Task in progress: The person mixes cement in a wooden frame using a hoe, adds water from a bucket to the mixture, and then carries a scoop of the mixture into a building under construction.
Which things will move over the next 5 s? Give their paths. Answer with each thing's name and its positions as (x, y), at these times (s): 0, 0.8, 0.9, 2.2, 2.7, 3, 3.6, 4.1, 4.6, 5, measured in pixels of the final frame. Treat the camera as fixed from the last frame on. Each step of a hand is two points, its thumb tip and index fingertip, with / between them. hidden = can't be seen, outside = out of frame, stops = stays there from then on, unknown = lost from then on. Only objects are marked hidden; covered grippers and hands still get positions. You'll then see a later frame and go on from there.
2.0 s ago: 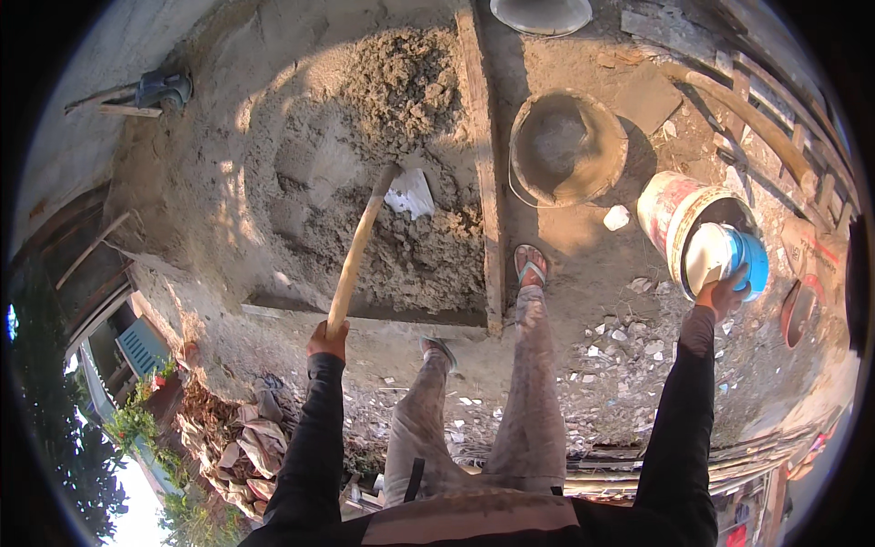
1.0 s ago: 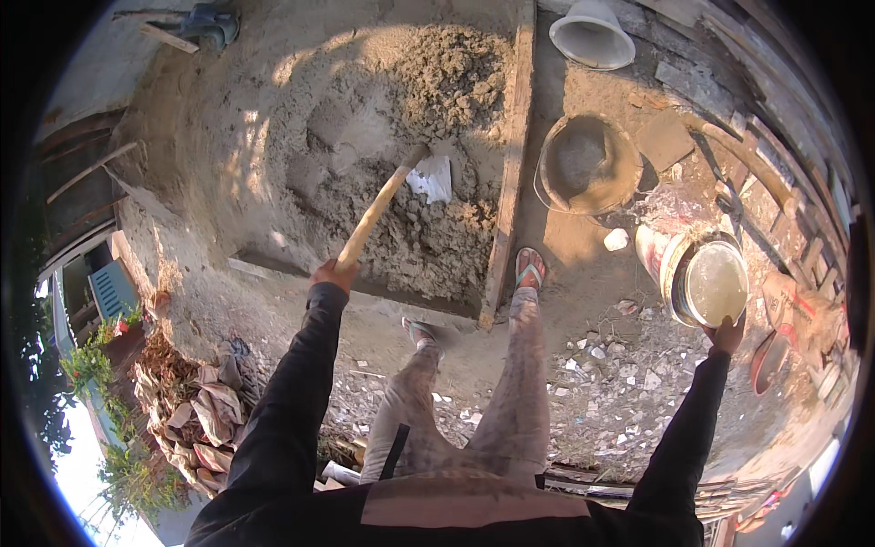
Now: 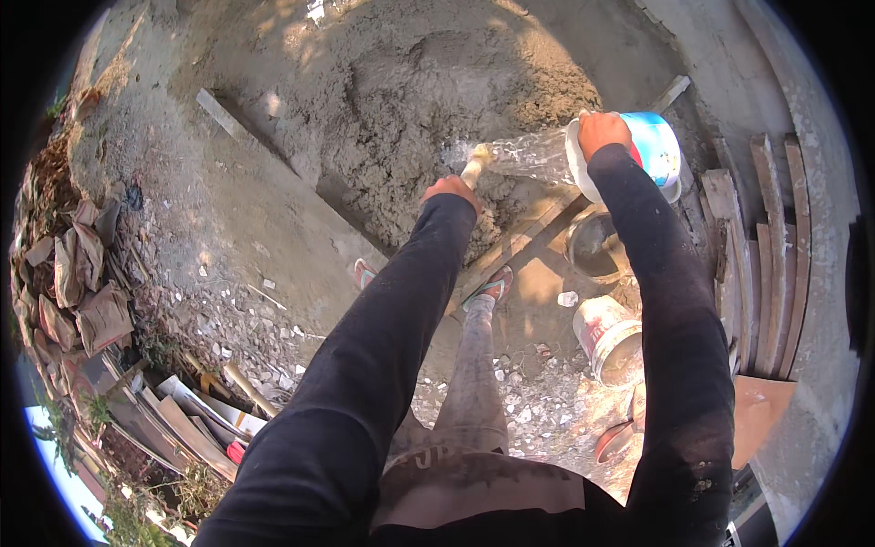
hoe with wooden handle: (476, 164) (462, 156) (456, 148) (572, 166) (454, 154) (456, 67) (530, 105) (493, 201) (526, 176) (464, 124)
small blue and white paint bucket: (626, 157) (637, 302) (626, 341) (633, 329) stops
left hand: (470, 201)/(454, 194) (449, 169)/(428, 163) (426, 160)/(406, 151) (457, 250)/(453, 240) (384, 272)/(379, 265) (450, 183)/(446, 184) (482, 227)/(478, 221) (452, 325)/(444, 318) (466, 228)/(462, 220) (385, 257)/(381, 253)
right hand: (589, 126)/(592, 129) (673, 290)/(673, 290) (641, 367)/(649, 363) (539, 153)/(539, 162) (430, 160)/(433, 163) (446, 68)/(452, 72) (504, 105)/(512, 113) (473, 206)/(480, 213) (539, 153)/(537, 158) (431, 136)/(438, 140)

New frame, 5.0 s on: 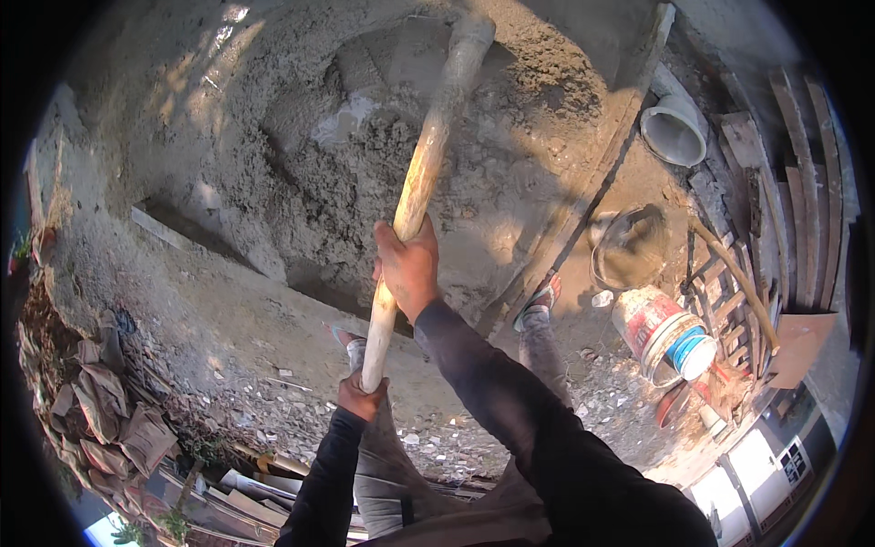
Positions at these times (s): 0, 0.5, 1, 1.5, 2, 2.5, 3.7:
hoe with wooden handle: (424, 171) (442, 185) (328, 142) (488, 225) (498, 164) (358, 136) (382, 282)
left hand: (386, 379)/(379, 371) (482, 347)/(476, 343) (430, 270)/(428, 269) (550, 419)/(542, 418) (453, 315)/(443, 305) (452, 292)/(451, 296) (553, 371)/(556, 368)
right hand: (381, 227)/(394, 221) (427, 202)/(438, 198) (307, 140)/(325, 128) (478, 276)/(494, 268) (481, 162)/(484, 169) (342, 148)/(368, 128) (391, 306)/(406, 283)

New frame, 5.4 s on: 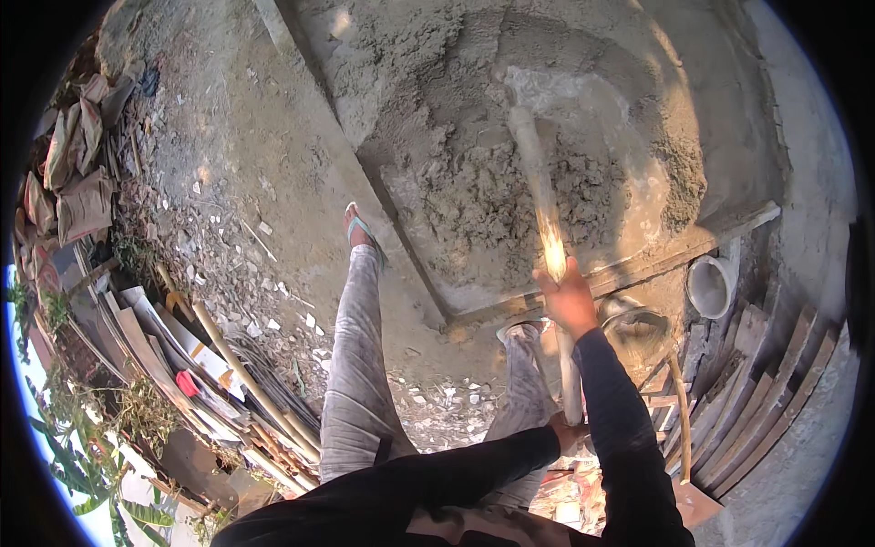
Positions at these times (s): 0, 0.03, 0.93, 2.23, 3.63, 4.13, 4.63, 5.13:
hoe with wooden handle: (550, 232) (553, 236) (626, 213) (524, 276) (491, 267) (522, 245) (547, 199) (643, 256)
left hand: (587, 423)/(580, 423) (586, 436)/(577, 437) (548, 402)/(543, 386) (346, 379)/(346, 356) (334, 336)/(334, 326) (428, 377)/(415, 366) (543, 360)/(539, 374) (565, 319)/(557, 298)
right hand: (531, 268)/(554, 260) (541, 282)/(567, 274) (600, 241)/(604, 248) (487, 280)/(483, 287) (455, 259)/(453, 264) (495, 244)/(501, 248) (529, 199)/(544, 196) (656, 228)/(652, 237)

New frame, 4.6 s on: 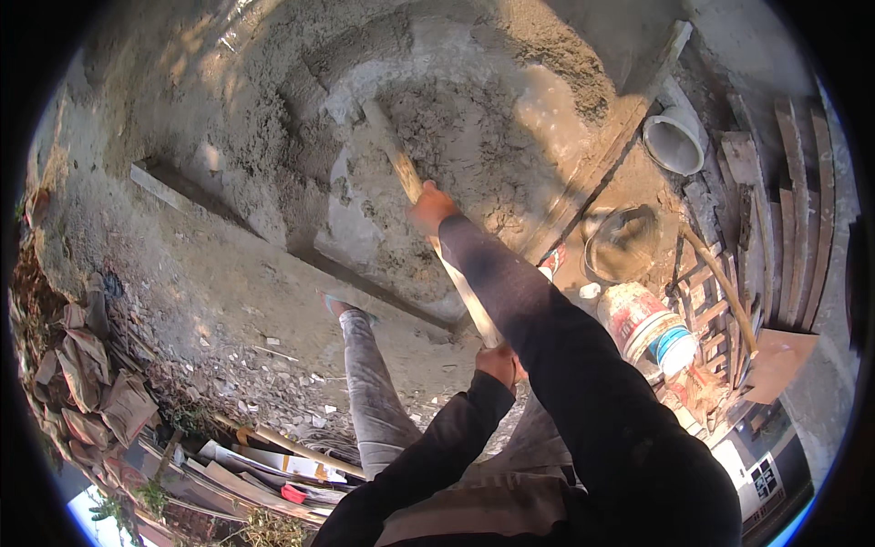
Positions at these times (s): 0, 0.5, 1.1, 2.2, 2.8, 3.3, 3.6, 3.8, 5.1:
hoe with wooden handle: (421, 198) (551, 177) (445, 296) (477, 268) (415, 324) (393, 116) (448, 223) (496, 254) (401, 124)
left hand: (511, 337)/(513, 352) (510, 288)/(495, 271) (378, 442)/(368, 432) (442, 365)/(419, 348) (270, 427)/(261, 414) (428, 304)/(419, 304) (485, 381)/(476, 386) (478, 434)/(465, 423) (448, 268)/(441, 269)
right hand: (410, 207)/(427, 191) (551, 139)/(552, 151) (415, 304)/(422, 312) (482, 225)/(483, 229) (354, 332)/(361, 336) (372, 120)/(391, 116) (438, 226)/(449, 222) (471, 284)/(481, 282) (381, 108)/(396, 106)

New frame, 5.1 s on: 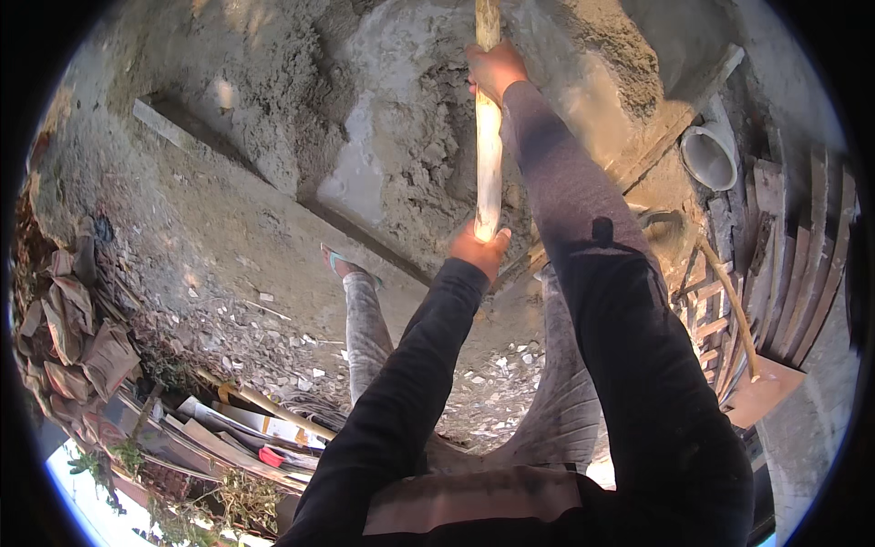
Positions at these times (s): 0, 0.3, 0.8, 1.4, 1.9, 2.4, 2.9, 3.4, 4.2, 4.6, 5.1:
hoe with wooden handle: (488, 82) (508, 227) (539, 240) (452, 255) (488, 105) (575, 108) (494, 282) (526, 67) (576, 230) (719, 349) (653, 314)
left hand: (508, 243)/(497, 242) (517, 411)/(507, 407) (477, 336)/(463, 314) (434, 419)/(421, 408) (519, 266)/(502, 260) (540, 277)/(529, 262) (387, 450)/(377, 433) (514, 250)/(499, 239) (639, 389)/(623, 383) (718, 509)/(701, 498) (541, 373)/(543, 348)
right hand: (470, 61)/(481, 64) (494, 247)/(503, 247) (550, 200)/(547, 208) (436, 250)/(444, 254) (472, 94)/(483, 96) (558, 92)/(562, 104) (453, 305)/(462, 307) (508, 54)/(513, 66) (532, 168)/(532, 175) (689, 277)/(685, 285) (649, 294)/(646, 300)

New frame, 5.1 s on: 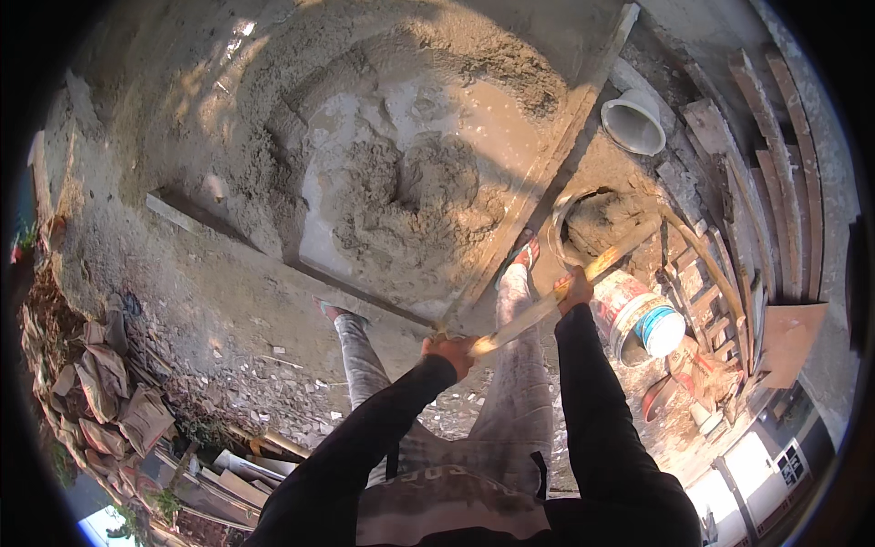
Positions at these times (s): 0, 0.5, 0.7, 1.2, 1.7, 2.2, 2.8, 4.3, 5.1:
hoe with wooden handle: (577, 283) (537, 173) (465, 193) (469, 256) (618, 328) (589, 285) (376, 256) (580, 321) (411, 212)
left hand: (474, 362)/(473, 339) (500, 312)/(487, 298) (453, 312)/(442, 309) (511, 383)/(500, 356) (589, 485)/(598, 435) (440, 319)/(440, 299) (399, 391)/(390, 387) (452, 412)/(456, 375) (380, 329)/(357, 320)
right hand: (574, 267)/(573, 274) (527, 163)/(532, 169) (458, 179)/(464, 183) (463, 217)/(464, 222) (618, 258)/(616, 270) (574, 266)/(571, 275) (370, 265)/(376, 263) (595, 275)/(593, 282) (503, 308)/(510, 301)

